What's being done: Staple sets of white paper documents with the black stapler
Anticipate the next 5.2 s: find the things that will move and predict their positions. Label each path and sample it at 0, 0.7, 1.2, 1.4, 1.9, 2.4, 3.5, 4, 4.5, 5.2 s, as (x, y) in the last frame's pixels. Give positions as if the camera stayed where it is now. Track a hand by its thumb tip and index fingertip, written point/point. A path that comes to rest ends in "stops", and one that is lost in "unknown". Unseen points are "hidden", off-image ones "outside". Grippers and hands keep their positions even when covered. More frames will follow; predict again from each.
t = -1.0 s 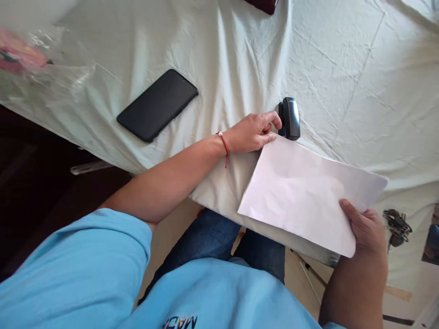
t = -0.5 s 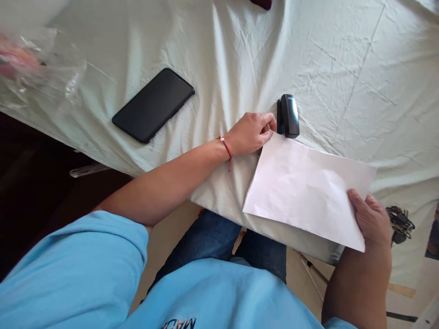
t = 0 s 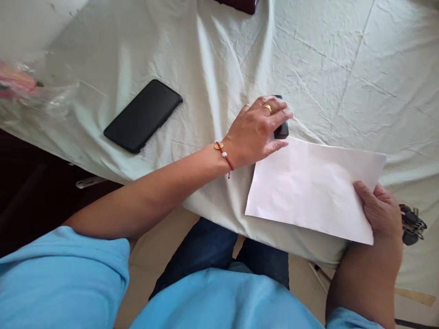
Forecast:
stack of white paper sheets: (314, 189) (313, 187) (313, 188) (313, 188) (314, 199) (314, 169) (308, 163) (311, 155) (317, 153) (312, 158)
black stapler: (281, 121) (279, 112) (278, 113) (278, 115) (276, 113) (275, 95) stops
left hand: (275, 138)/(285, 124) (263, 130)/(277, 118) (256, 133)/(285, 129) (256, 135)/(283, 131) (271, 130)/(283, 117) (276, 124)/(260, 127) (275, 124)/(253, 125) (278, 124)/(250, 131) unknown
right hand: (347, 181)/(349, 181) (349, 182)/(350, 182) (346, 183)/(349, 180) (347, 182)/(348, 180) (351, 190)/(358, 191) (359, 178)/(361, 178) (353, 175)/(356, 177) (361, 174)/(360, 177) (363, 173)/(359, 177) (357, 179)/(362, 185)

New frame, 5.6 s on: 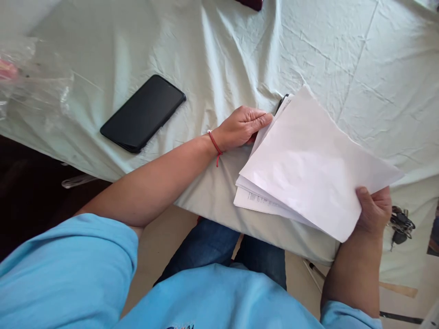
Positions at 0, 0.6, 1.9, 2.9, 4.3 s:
stack of white paper sheets: (312, 166) (312, 170) (308, 179) (302, 182) (296, 185)
left hand: (284, 114)/(254, 132) (285, 116)/(252, 132) (273, 132)/(268, 121) (266, 134)/(275, 117) (274, 130)/(280, 122)
right hand: (354, 187)/(363, 183) (362, 187)/(360, 189) (361, 184)/(364, 186) (354, 186)/(359, 189) (349, 185)/(356, 171)

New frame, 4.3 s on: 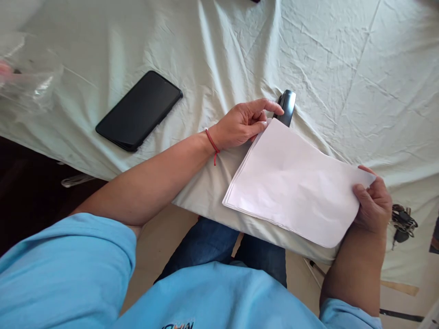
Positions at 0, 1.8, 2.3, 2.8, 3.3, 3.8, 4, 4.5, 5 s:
stack of white paper sheets: (296, 184) (318, 149) (334, 175) (329, 172) (328, 156) (321, 181) (309, 185) (305, 186) (309, 186)
left hand: (274, 127)/(280, 119) (279, 109)/(266, 127) (285, 139)/(274, 136) (274, 143)/(262, 139) (282, 121)/(266, 129) (276, 131)/(264, 133) (271, 137)/(262, 137) (264, 131)/(270, 126) (264, 130)/(285, 119)
right hand: (350, 183)/(358, 169) (335, 186)/(352, 179) (363, 198)/(392, 179) (342, 194)/(359, 188) (347, 186)/(363, 186) (341, 197)/(350, 196) (348, 188)/(346, 190) (342, 182)/(343, 180) (348, 184)/(349, 180)

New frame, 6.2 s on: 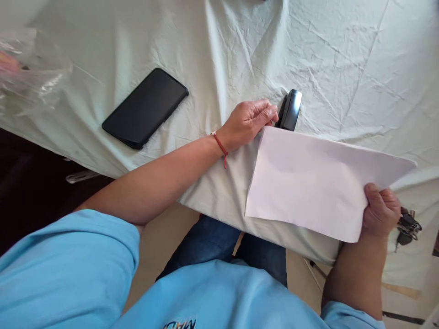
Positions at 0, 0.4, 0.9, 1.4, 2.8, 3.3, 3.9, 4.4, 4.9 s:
stack of white paper sheets: (317, 183) (314, 175) (321, 168) (324, 161) (317, 161) (316, 159) (317, 158) (314, 161) (312, 163)
left hand: (278, 108)/(273, 125) (278, 134)/(265, 135) (286, 137)/(264, 134) (287, 135)/(264, 135) (283, 132)/(263, 133) (286, 118)/(262, 128) (281, 123)/(273, 125) (284, 134)/(262, 130) (283, 120)/(271, 125)
right hand: (363, 183)/(366, 187) (360, 182)/(359, 182) (361, 180)/(364, 182) (367, 178)/(369, 183) (363, 179)/(367, 180) (363, 179)/(364, 182) (370, 178)/(365, 184) (365, 178)/(364, 179) (361, 178)/(363, 179)

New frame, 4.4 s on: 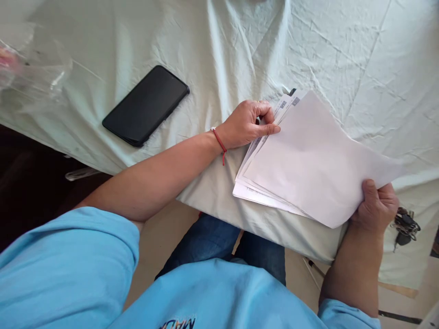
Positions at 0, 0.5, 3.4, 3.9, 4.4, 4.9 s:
stack of white paper sheets: (314, 161) (312, 163) (315, 174) (312, 178) (303, 176) (300, 176)
left hand: (285, 133)/(263, 130) (284, 120)/(272, 124) (282, 107)/(287, 107) (290, 116)/(292, 98) (281, 135)/(297, 114) (288, 120)/(287, 134)

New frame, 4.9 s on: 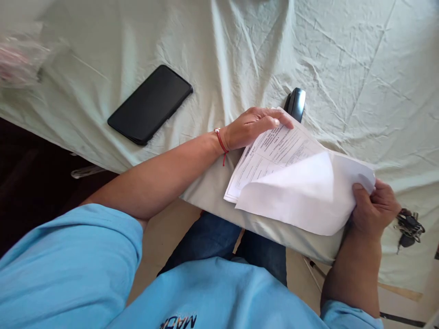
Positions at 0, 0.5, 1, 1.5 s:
left hand: (291, 119)/(290, 134) (290, 149)/(275, 136) (288, 166)/(277, 134) (281, 139)/(278, 124)

